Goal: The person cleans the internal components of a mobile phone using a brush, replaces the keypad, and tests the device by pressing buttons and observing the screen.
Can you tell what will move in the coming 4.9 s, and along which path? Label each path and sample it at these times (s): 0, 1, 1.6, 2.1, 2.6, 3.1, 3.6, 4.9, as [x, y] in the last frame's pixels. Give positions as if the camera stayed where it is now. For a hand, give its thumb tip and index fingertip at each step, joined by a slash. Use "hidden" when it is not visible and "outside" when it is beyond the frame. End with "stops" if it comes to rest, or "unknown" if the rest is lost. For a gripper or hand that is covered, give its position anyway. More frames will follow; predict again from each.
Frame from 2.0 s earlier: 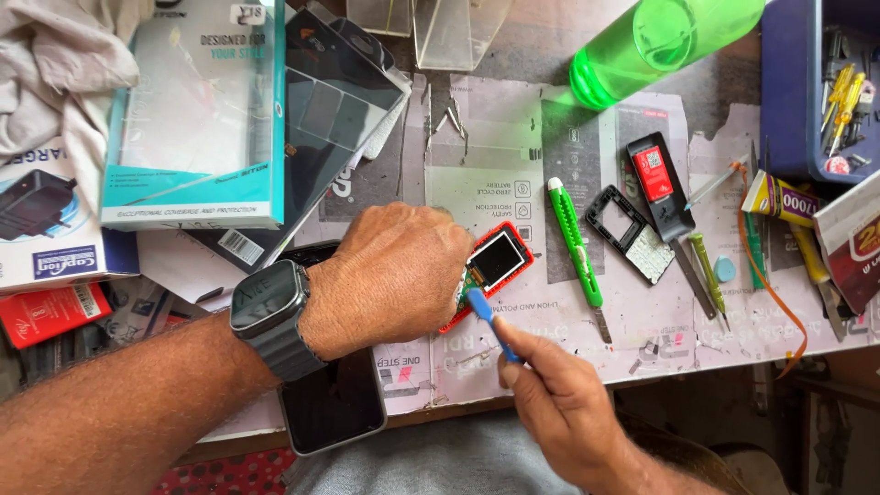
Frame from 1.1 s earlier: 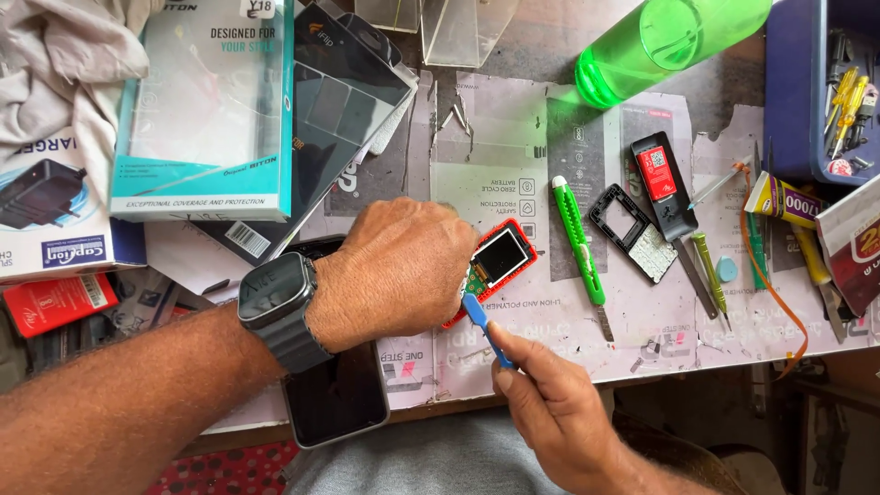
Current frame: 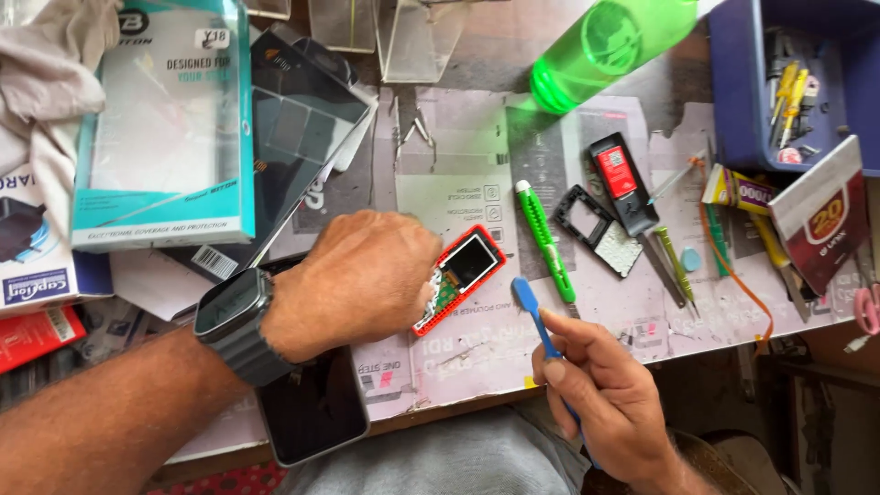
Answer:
blue toothbrush: [553, 357] [600, 282] [725, 176] [699, 108] [668, 102] [723, 250] [569, 340] [498, 311]
red keypad phone: [457, 281] [482, 280] [749, 365] [749, 365] [749, 365] [749, 365] [477, 290] [449, 274]
left hand: [414, 285]/[403, 275] [425, 291]/[412, 276] [514, 239]/[484, 205] outside outside [606, 111]/[589, 78] [456, 289]/[433, 263] [429, 285]/[424, 279]
right hand: [555, 372]/[544, 321] [599, 288]/[606, 276] [737, 162]/[738, 105] [738, 79]/[732, 16] [700, 59]/[699, 2] [725, 260]/[741, 183] [564, 358]/[560, 311] [520, 352]/[496, 303]

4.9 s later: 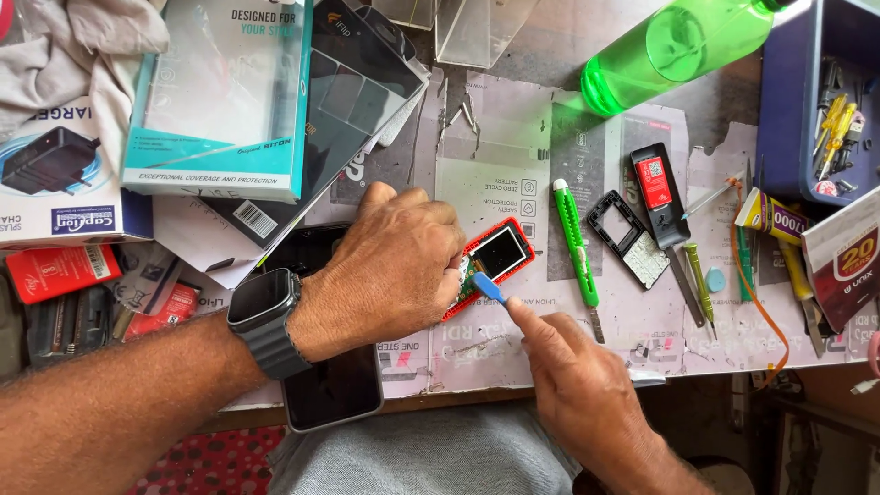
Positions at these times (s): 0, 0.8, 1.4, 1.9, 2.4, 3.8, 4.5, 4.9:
blue toothbrush: [512, 309] [497, 317] [494, 320] [492, 320] [488, 325] [498, 312] [494, 331] [484, 323]
right hand: [529, 352]/[512, 301] [525, 362]/[505, 307] [527, 372]/[501, 319] [527, 369]/[500, 318] [528, 369]/[497, 320] [532, 359]/[504, 309] [499, 374]/[501, 314] [492, 377]/[497, 319]

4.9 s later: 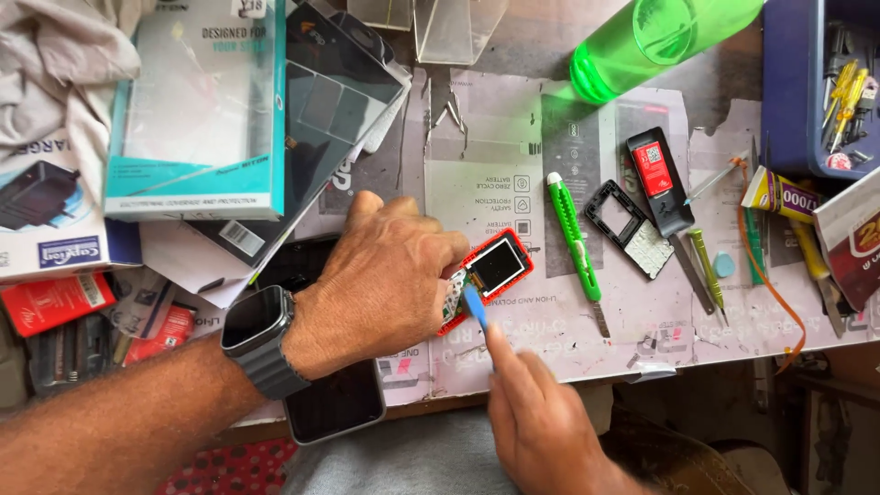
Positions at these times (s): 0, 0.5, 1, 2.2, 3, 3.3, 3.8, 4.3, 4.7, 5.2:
blue toothbrush: [484, 325] [494, 317] [495, 317] [492, 328] [492, 330] [486, 335] [491, 331] [497, 309] [493, 325] [493, 331]
left hand: [442, 285]/[451, 276] [445, 284]/[456, 273] [444, 287]/[452, 272] [438, 285]/[454, 267] [457, 292]/[459, 265] [445, 287]/[458, 268] [468, 294]/[453, 274] [457, 287]/[454, 269] [443, 284]/[455, 269] [448, 286]/[456, 267]
right hand: [495, 378]/[496, 321] [497, 377]/[500, 319] [506, 375]/[501, 316] [520, 390]/[499, 329] [522, 385]/[500, 327] [523, 386]/[503, 326] [513, 377]/[503, 324] [512, 369]/[504, 314] [513, 381]/[500, 326] [517, 385]/[502, 328]

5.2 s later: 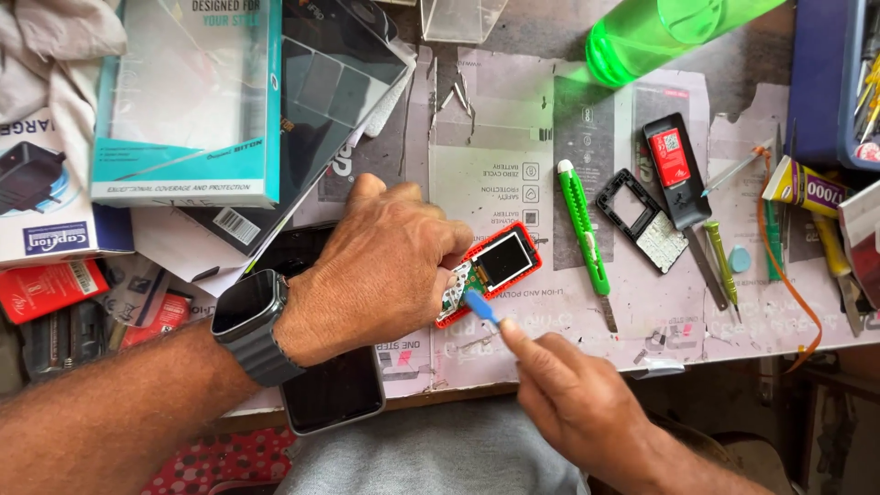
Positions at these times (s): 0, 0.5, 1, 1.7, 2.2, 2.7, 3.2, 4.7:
blue toothbrush: [498, 325] [497, 311] [494, 327] [503, 313] [505, 318] [493, 331] [495, 329] [660, 330]
right hand: [521, 380]/[507, 323] [521, 369]/[512, 309] [514, 385]/[501, 327] [522, 372]/[510, 314] [521, 378]/[511, 320] [517, 372]/[508, 315] [521, 381]/[508, 325] [658, 343]/[676, 313]

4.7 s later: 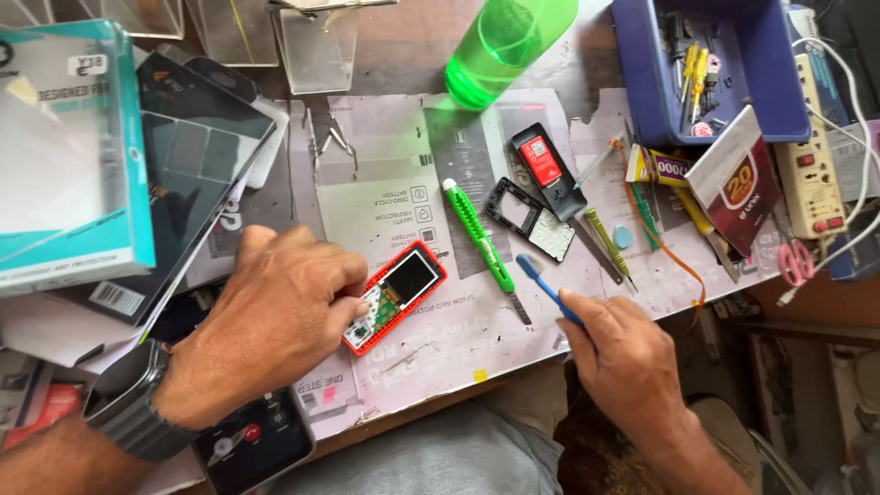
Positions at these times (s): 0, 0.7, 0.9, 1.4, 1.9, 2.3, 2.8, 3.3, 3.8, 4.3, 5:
blue toothbrush: [567, 311] [556, 294] stops
red keypad phone: [393, 298] [394, 287] [390, 285] [397, 266] [385, 260] [383, 253] [382, 252] [372, 265] [398, 297] [409, 315] [411, 310]
left hand: [372, 307]/[356, 299] [384, 348]/[368, 269] [380, 336]/[366, 268] [396, 333]/[362, 230] [377, 289]/[392, 260] [364, 279]/[386, 238] [365, 285]/[382, 249] [384, 300]/[357, 229] [396, 335]/[378, 287] [416, 349]/[398, 308] [417, 343]/[406, 299]
right hand: [563, 322]/[569, 292] [455, 293]/[457, 254] [454, 297]/[470, 245] [445, 244]/[432, 214] [426, 230]/[406, 196] [382, 288]/[414, 171] [390, 275]/[409, 176] [391, 287]/[400, 192] [415, 311]/[410, 218] [418, 326]/[421, 236] [567, 160]/[554, 146]

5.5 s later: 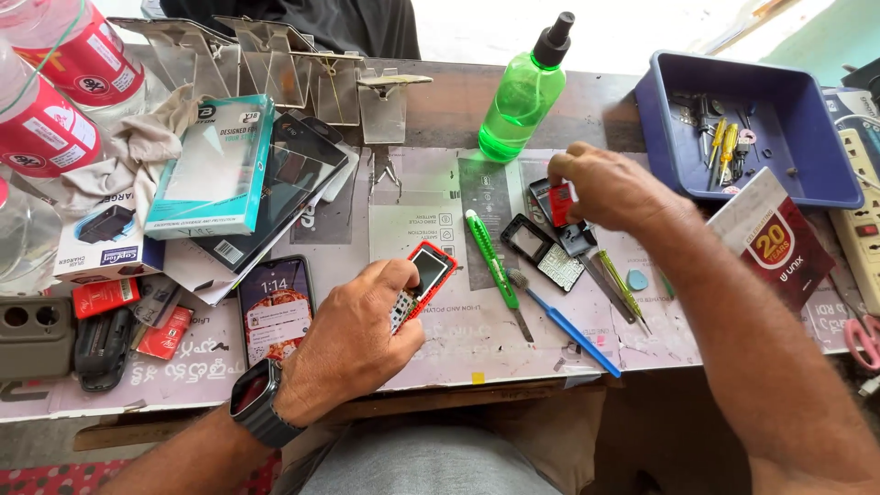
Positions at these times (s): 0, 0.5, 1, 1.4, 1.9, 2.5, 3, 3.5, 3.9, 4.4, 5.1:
red keypad phone: [418, 289] [422, 283] [419, 289] [427, 295] [432, 285] [424, 269] [428, 270] [431, 259] [421, 242] [414, 234] [401, 230]
red phone battery: [560, 203] [526, 292] [480, 340] [468, 326] [426, 309] [419, 298] [414, 294] hidden hidden hidden hidden
left hand: [408, 320]/[407, 285] [419, 314]/[418, 284] [400, 298]/[424, 281] [411, 297]/[435, 284] [412, 293]/[431, 283] [405, 279]/[423, 271] [409, 281]/[426, 270] [450, 313]/[428, 248] [406, 256]/[421, 219] [414, 252]/[410, 219] [397, 239]/[403, 204]
right hand: [569, 215]/[549, 184] [538, 291]/[523, 265] [506, 353]/[514, 349] [486, 335]/[498, 318] [448, 320]/[462, 297] [439, 304]/[451, 282] [426, 295]/[437, 280] [448, 275]/[432, 261] [444, 243]/[425, 240] [431, 247]/[416, 238] [428, 249]/[407, 232]

